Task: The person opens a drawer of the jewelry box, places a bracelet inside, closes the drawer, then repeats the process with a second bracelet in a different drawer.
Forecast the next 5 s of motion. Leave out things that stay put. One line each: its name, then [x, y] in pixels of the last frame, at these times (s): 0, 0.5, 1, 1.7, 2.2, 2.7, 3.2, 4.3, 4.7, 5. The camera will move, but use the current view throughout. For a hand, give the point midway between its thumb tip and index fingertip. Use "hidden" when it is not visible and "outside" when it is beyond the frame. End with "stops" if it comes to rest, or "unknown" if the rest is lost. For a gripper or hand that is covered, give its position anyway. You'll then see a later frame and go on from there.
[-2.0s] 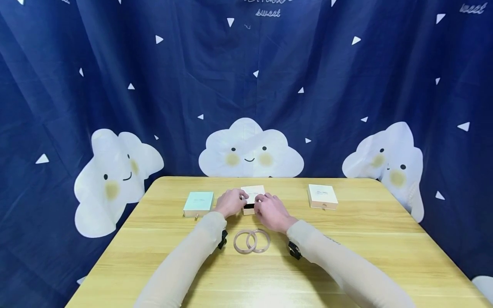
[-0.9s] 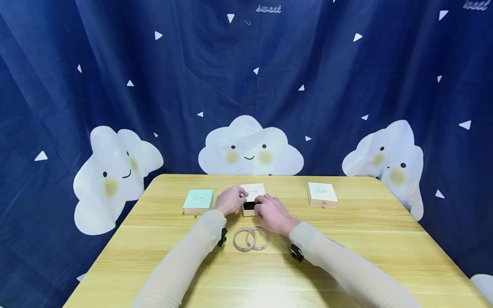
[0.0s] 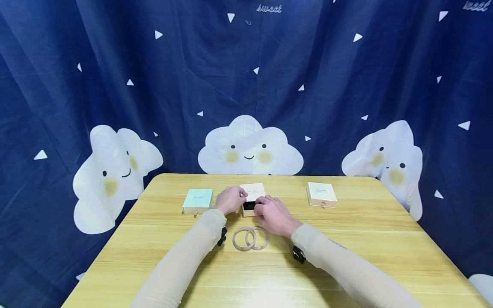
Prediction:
translucent pink bangle bracelet: [244, 239] [244, 239] [244, 239] [244, 239] [244, 239] [245, 239] [247, 236] [253, 225] [256, 219] [257, 217]
right hand: [256, 217] [248, 224] [242, 235] [238, 242] [238, 243] [239, 242] [242, 239] [248, 225] [250, 219] [252, 215]

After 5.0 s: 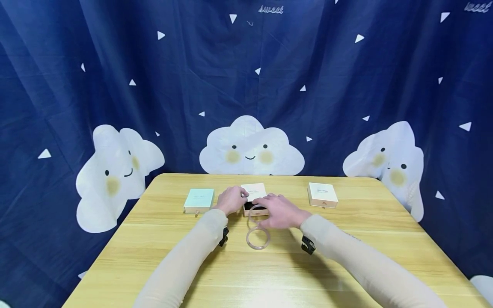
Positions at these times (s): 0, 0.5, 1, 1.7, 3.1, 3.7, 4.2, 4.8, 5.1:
translucent pink bangle bracelet: [258, 216] [259, 213] [259, 211] [257, 210] [257, 208] [257, 205] stops

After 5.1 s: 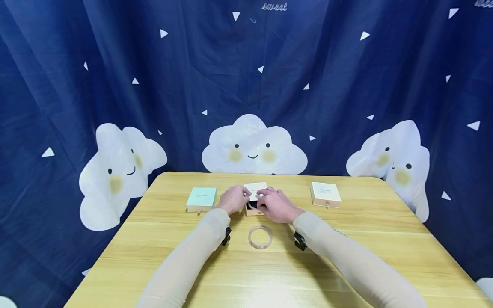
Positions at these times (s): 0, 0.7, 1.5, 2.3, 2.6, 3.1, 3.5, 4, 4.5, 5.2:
right hand: [258, 210] [257, 204] [262, 202] [263, 201] [263, 201] stops

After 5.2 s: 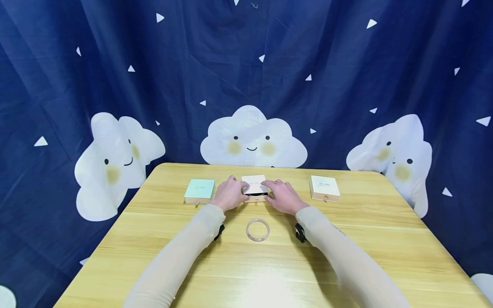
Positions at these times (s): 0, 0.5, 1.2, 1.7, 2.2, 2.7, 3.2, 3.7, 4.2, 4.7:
pale pink jewelry box with drawer: [255, 187] [255, 187] [255, 188] [255, 188] [254, 189] [254, 188] [250, 190] [242, 192] [238, 194] [234, 194]
left hand: [248, 193] [246, 191] [246, 191] [247, 189] [247, 190] [247, 191] [243, 192] [235, 195] [229, 196] [224, 197]
right hand: [261, 191] [262, 190] [262, 189] [261, 187] [260, 188] [260, 189] [256, 191] [249, 194] [244, 196] [240, 197]

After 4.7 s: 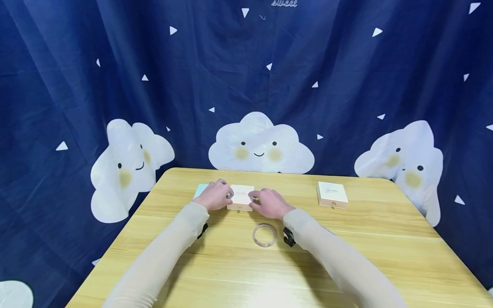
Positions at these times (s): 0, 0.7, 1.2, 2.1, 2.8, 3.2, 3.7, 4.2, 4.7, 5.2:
left hand: [231, 201] [228, 201] [228, 200] [247, 194] [275, 196] [287, 196] [300, 194] [310, 195] [318, 195] [324, 197]
right hand: [247, 201] [245, 201] [244, 201] [257, 198] [280, 201] [292, 200] [306, 199] [321, 198] [330, 199] [338, 200]

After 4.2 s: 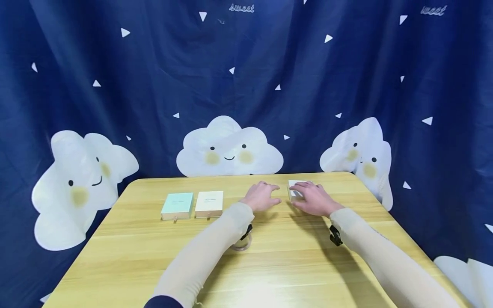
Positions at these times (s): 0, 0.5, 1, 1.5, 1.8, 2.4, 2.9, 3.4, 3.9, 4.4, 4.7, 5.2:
cream white jewelry box with drawer: [297, 189] [299, 190] [302, 190] [303, 190] [302, 190] [301, 190] [302, 191] [300, 191] [294, 191] [286, 191] [281, 191] [272, 192]
left hand: [280, 195] [288, 193] [293, 195] [295, 198] [296, 196] [294, 195] [294, 195] [292, 194] [286, 194] [279, 194] [272, 195] [265, 196]
right hand: [290, 196] [299, 196] [306, 196] [308, 196] [308, 194] [307, 194] [307, 195] [305, 194] [300, 194] [293, 194] [287, 195] [279, 196]

